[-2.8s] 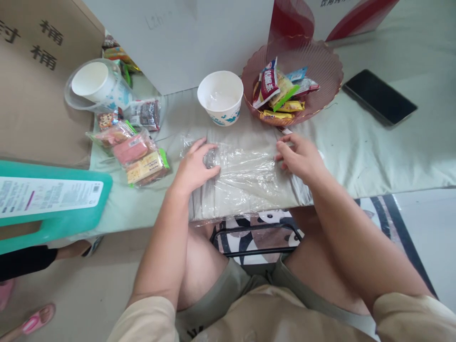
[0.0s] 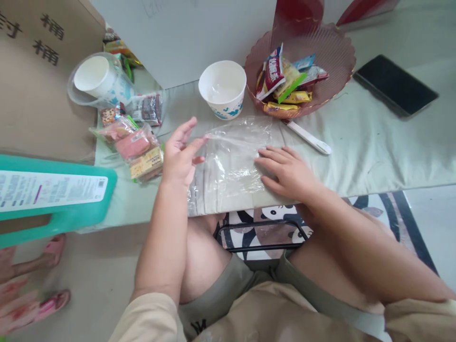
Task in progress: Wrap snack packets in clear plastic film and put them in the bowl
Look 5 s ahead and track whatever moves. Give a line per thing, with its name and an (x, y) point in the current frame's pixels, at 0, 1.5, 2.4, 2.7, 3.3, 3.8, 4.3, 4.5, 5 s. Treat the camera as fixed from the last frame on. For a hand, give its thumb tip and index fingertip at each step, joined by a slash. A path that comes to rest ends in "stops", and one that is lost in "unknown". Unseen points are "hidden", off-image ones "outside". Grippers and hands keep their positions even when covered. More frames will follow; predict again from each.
clear plastic film: (232, 166) (242, 176) (231, 177) (231, 179) (230, 182) (228, 183) (228, 186) (230, 186) (226, 182)
left hand: (206, 136)/(200, 118) (216, 188)/(217, 190) (187, 156)/(183, 163) (188, 163)/(187, 167) (191, 166)/(191, 170) (184, 158)/(185, 169) (188, 158)/(182, 170) (189, 158)/(183, 171) (193, 152)/(190, 161)
right hand: (263, 176)/(253, 163) (276, 203)/(271, 170) (270, 170)/(273, 173) (272, 183)/(268, 172) (276, 175)/(272, 176) (264, 196)/(270, 159) (274, 208)/(257, 177) (273, 183)/(274, 158) (249, 220)/(243, 222)

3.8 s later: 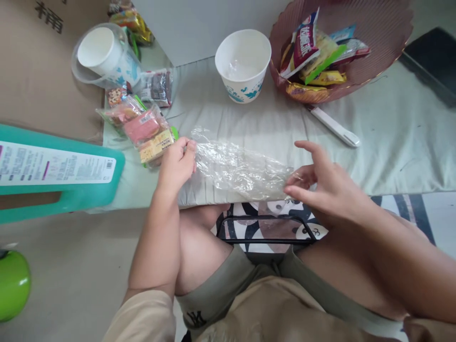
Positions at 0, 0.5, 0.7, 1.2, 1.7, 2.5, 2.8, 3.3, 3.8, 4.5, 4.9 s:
clear plastic film: (241, 172) (240, 175) (242, 175) (238, 170) (236, 167) (240, 168) (235, 158) (250, 158) (257, 141) (276, 114) (270, 123)
left hand: (194, 142)/(194, 154) (198, 143)/(192, 155) (199, 142)/(192, 156) (203, 137)/(199, 147) (203, 136)/(199, 146) (211, 142)/(203, 147) (212, 144)/(210, 131) (224, 144)/(222, 118) (228, 115)/(224, 104) (249, 147)/(249, 143) (243, 146)/(246, 146)
right hand: (281, 187)/(289, 148) (290, 201)/(272, 167) (292, 174)/(294, 147) (259, 212)/(253, 214) (256, 213)/(259, 207) (272, 171)/(271, 160) (253, 160)/(255, 150) (273, 167)/(272, 152) (273, 152)/(277, 122) (289, 159)/(282, 142) (300, 144)/(294, 144)

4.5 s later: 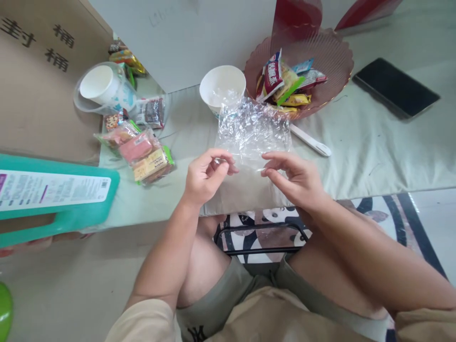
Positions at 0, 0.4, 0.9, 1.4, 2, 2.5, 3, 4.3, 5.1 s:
clear plastic film: (251, 136) (249, 142) (248, 173) (250, 156) (250, 148) (257, 153) (258, 152) (219, 95) (219, 95)
clear plastic film: (153, 166) (153, 166) (153, 166) (153, 166) (153, 166) (153, 166) (153, 166) hidden (171, 163)
pink and yellow snack packet with green ends: (153, 164) (153, 164) (153, 164) (153, 164) (153, 164) (153, 164) (153, 164) hidden (168, 162)
left hand: (230, 165)/(231, 161) (227, 163)/(230, 162) (219, 146)/(222, 148) (230, 155)/(230, 151) (219, 151)/(217, 145) (251, 148)/(252, 158) (255, 151)/(253, 144) unknown
right hand: (265, 173)/(258, 158) (277, 159)/(272, 158) (258, 175)/(261, 171) (267, 156)/(266, 148) (262, 156)/(270, 148) (262, 151)/(267, 150) (262, 151)/(267, 139) (255, 152)/(254, 157) (252, 166)/(252, 170)

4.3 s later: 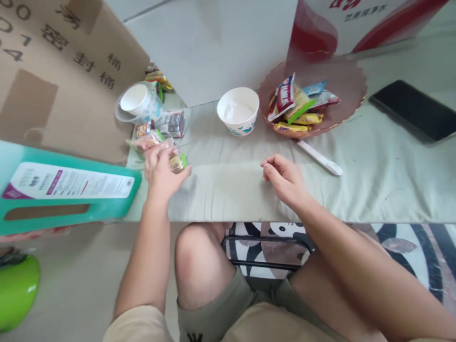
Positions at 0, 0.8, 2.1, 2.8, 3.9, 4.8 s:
clear plastic film: hidden (186, 169) (251, 155) (253, 153) (242, 155) (257, 173)
pink and yellow snack packet with green ends: hidden (182, 168) (249, 156) (251, 153) (240, 156) (259, 174)
white utility knife: (319, 158) (319, 158) (270, 166) (267, 167) (295, 162) (310, 162)
right hand: (263, 166)/(262, 171) (259, 178)/(260, 182) (271, 174)/(269, 178) (264, 176)/(264, 179) (299, 168)/(294, 164) (286, 177)/(273, 169)

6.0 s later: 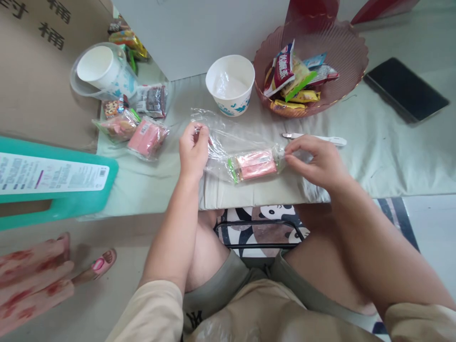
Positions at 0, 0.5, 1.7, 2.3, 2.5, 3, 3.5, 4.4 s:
clear plastic film: (241, 154) (255, 154) (251, 158) (252, 168) (251, 171) (252, 167) (252, 168) (264, 163)
pink and yellow snack packet with green ends: (255, 164) (255, 166) (255, 166) (255, 166) (255, 166) (255, 172) (249, 177) (334, 81)
left hand: (210, 122)/(207, 135) (200, 124)/(196, 129) (218, 185)/(215, 173) (206, 217)/(197, 222) (216, 191)/(210, 198) (233, 150)/(240, 146) (221, 142)/(234, 141) (229, 137)/(239, 141)
right hand: (286, 158)/(288, 158) (314, 112)/(314, 117) (286, 197)/(292, 201) (275, 206)/(275, 205) (274, 205)/(279, 207) (259, 176)/(255, 153) (260, 182)/(256, 172) (354, 31)/(346, 67)

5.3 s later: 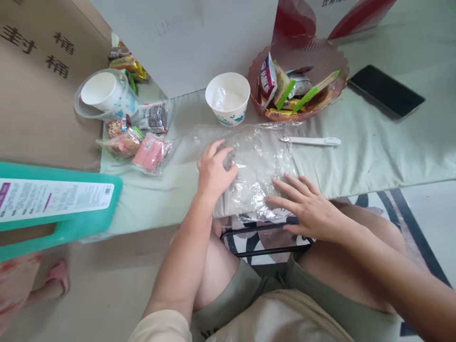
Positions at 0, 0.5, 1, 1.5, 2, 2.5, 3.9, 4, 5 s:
clear plastic film: (253, 171) (254, 180) (264, 161) (261, 145) (269, 160) (258, 160) (258, 173) (257, 175) (251, 190)
left hand: (231, 165)/(235, 151) (262, 239)/(260, 202) (214, 176)/(217, 176) (204, 158)/(211, 169) (236, 167)/(236, 173) (219, 154)/(220, 158) (220, 165)/(226, 181) (221, 163)/(226, 175) (221, 185)/(215, 186)
right hand: (283, 216)/(265, 200) (303, 184)/(297, 188) unknown

